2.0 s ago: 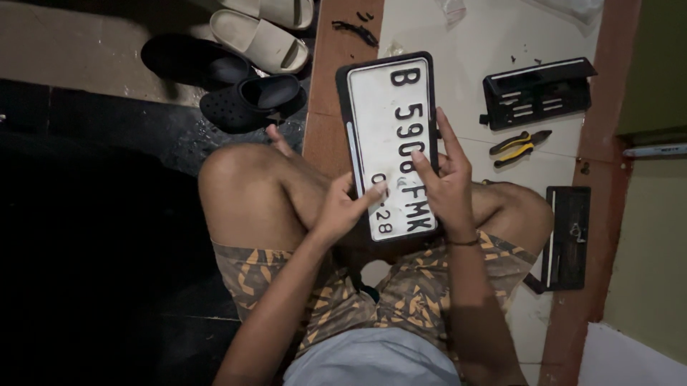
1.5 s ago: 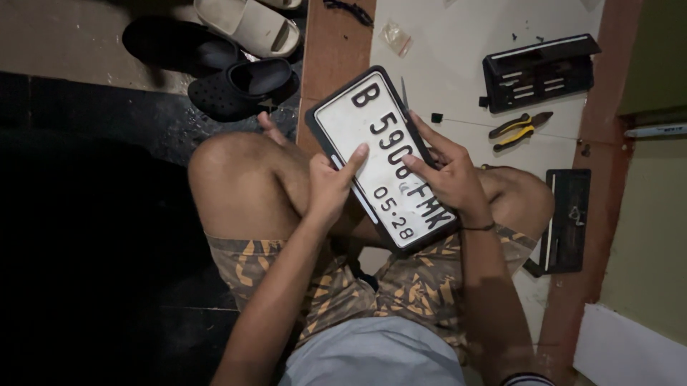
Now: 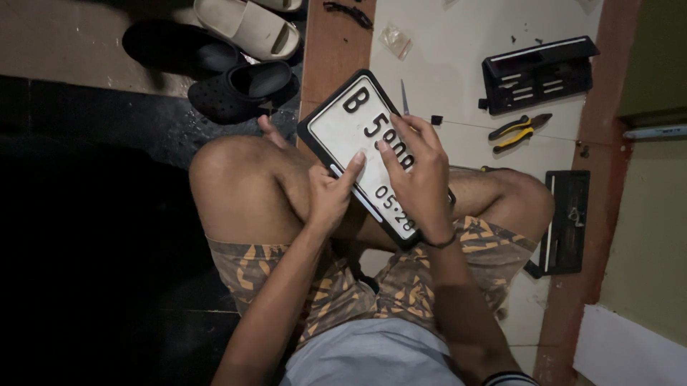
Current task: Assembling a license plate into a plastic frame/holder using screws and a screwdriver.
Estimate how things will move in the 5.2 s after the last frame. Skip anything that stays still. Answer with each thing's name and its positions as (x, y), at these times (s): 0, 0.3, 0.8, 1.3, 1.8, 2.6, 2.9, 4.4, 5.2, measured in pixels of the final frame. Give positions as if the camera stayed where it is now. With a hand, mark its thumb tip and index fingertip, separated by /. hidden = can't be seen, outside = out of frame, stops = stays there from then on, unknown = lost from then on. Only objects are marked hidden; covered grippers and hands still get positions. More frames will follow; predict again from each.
white license plate in black frame: (376, 159) (375, 159) (379, 139) (418, 98) (428, 115) (462, 107) (427, 104) (414, 180) (404, 188)
small black plastic clip: (437, 120) (437, 120) (437, 120) (462, 115) (500, 107) (422, 188) (417, 154) hidden hidden
left hand: (361, 157)/(363, 152) (358, 157)/(360, 155) (363, 167)/(363, 167) (367, 168)/(370, 127) (367, 169)/(376, 135) (415, 191)/(414, 147) (433, 216)/(424, 168) (353, 216)/(343, 203) (354, 220)/(341, 210)
right hand: (382, 144)/(394, 117) (395, 146)/(416, 108) (422, 130)/(401, 127) (429, 122)/(432, 119) (506, 117)/(503, 104) (430, 192)/(426, 179) (429, 156)/(433, 137) (381, 217)/(383, 199) (367, 216)/(364, 198)

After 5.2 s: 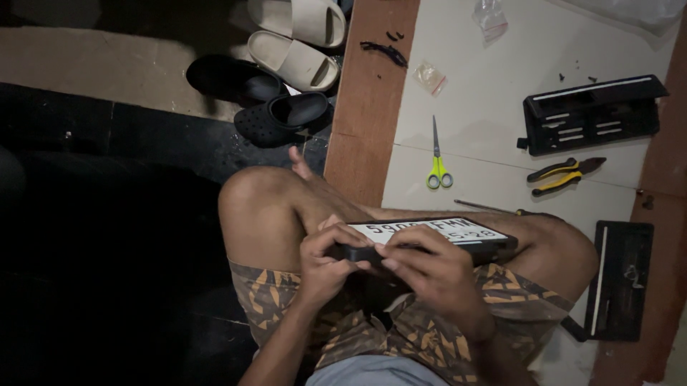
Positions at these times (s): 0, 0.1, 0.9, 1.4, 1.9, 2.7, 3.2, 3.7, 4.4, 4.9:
left hand: (371, 261)/(359, 250) (373, 260)/(360, 248) (370, 258)/(360, 245) (371, 256)/(360, 244) (368, 258)/(359, 247) (372, 261)/(359, 252) (369, 259)/(360, 249) (367, 235)/(360, 231) (367, 223)/(357, 227) (364, 227)/(356, 228)
right hand: (383, 263)/(381, 245) (386, 259)/(385, 241) (382, 257)/(393, 245) (383, 263)/(387, 245) (384, 265)/(390, 251) (385, 267)/(390, 255) (386, 273)/(384, 253) (397, 250)/(386, 230) (394, 238)/(380, 218) (384, 247)/(377, 223)

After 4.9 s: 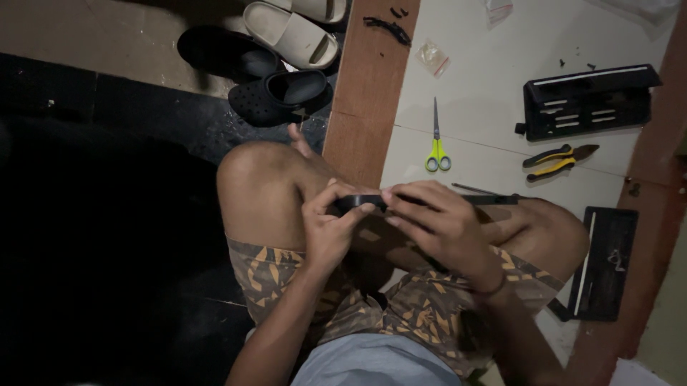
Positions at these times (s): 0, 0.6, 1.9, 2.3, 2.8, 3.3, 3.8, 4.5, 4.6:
white license plate in black frame: (426, 200) (426, 205) (427, 167) (422, 186) (445, 187) (443, 214) (397, 217) stops
small black plastic clip: (521, 129) (521, 129) hidden hidden hidden hidden (518, 142) (506, 182) (496, 184)
left hand: (368, 204)/(360, 205) (366, 217)/(359, 208) (329, 165)/(321, 171) (313, 190)/(318, 172) (336, 213)/(339, 197) (410, 202)/(421, 163) (437, 170)/(438, 166) (435, 160)/(434, 163) (434, 160)/(435, 162)
right hand: (390, 222)/(385, 197) (387, 217)/(386, 202) (513, 110)/(510, 110) (515, 120)/(508, 113) (546, 182)/(548, 159) (553, 183)/(521, 163) (484, 170)/(490, 127) (491, 196)/(505, 176) (493, 197)/(500, 177)

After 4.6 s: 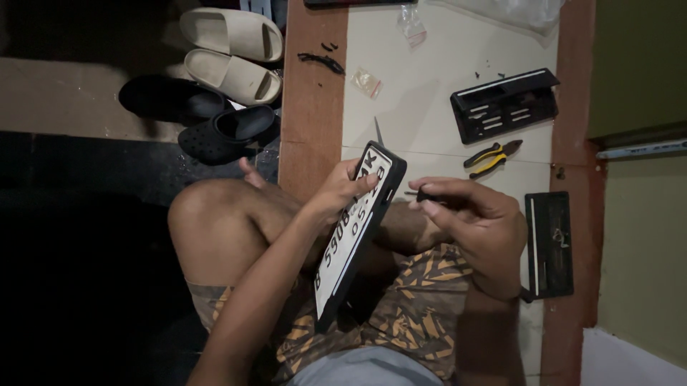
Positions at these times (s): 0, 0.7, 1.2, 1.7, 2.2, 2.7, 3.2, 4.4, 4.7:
white license plate in black frame: (355, 234) (354, 235) (347, 239) (351, 239) (344, 240) (352, 241) (369, 219) (378, 225) (377, 224)
small black plastic clip: (424, 195) (385, 205) hidden hidden hidden hidden hidden hidden hidden
left hand: (377, 177)/(380, 178) (376, 176)/(384, 178) (382, 178)/(385, 182) (383, 176)/(386, 185) (383, 174)/(391, 189) (386, 181)/(394, 190) (374, 168)/(372, 161) (303, 237)/(303, 224) (305, 229)/(304, 220)
right hand: (425, 207)/(428, 187) (401, 216)/(402, 199) (395, 221)/(385, 204) (396, 217)/(385, 200) (400, 211)/(380, 194) (392, 225)/(381, 199) (384, 205)/(401, 175) (344, 242)/(336, 224) (357, 223)/(358, 209)

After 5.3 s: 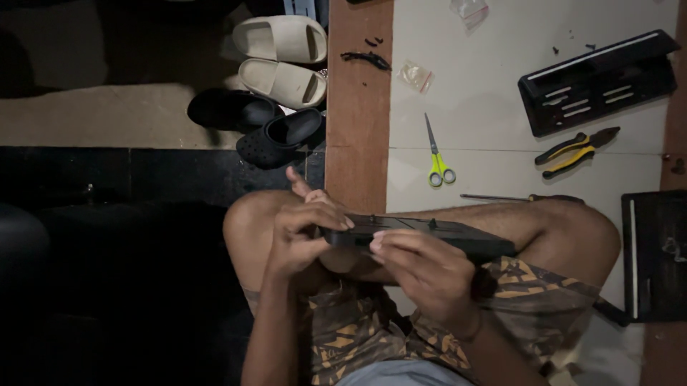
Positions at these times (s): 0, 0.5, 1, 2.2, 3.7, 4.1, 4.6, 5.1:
white license plate in black frame: (416, 236) (387, 225) (398, 248) (395, 246) (450, 149) (439, 157) (434, 168) (428, 171)
left hand: (344, 241)/(341, 230) (331, 248)/(336, 226) (332, 255)/(334, 240) (318, 243)/(325, 230) (287, 193)/(315, 204) (376, 174)/(374, 157) (374, 172)/(371, 154) (366, 166)/(365, 154)
right hand: (375, 256)/(376, 244) (369, 251)/(366, 241) (363, 270)/(353, 254) (360, 254)/(344, 238) (472, 186)/(473, 177) (476, 191)/(476, 181) (507, 166)/(501, 162) (511, 165)/(496, 163)

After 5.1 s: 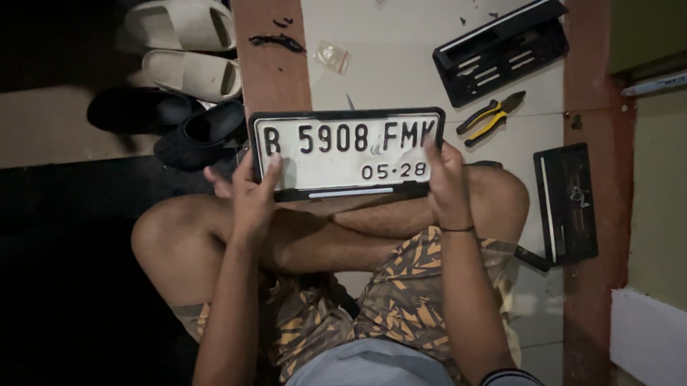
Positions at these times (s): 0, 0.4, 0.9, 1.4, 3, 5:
white license plate in black frame: (347, 154) (351, 155) (348, 160) (345, 160) (345, 142) (316, 151)
left hand: (280, 158)/(280, 145) (270, 152)/(280, 157) (265, 150)/(277, 149) (267, 149)/(277, 148) (269, 138)/(275, 131) unknown
right hand: (426, 138)/(413, 138) (429, 131)/(413, 142) (428, 130)/(411, 143) (425, 130)/(407, 141) (437, 121)/(431, 112) (392, 142)/(381, 140)

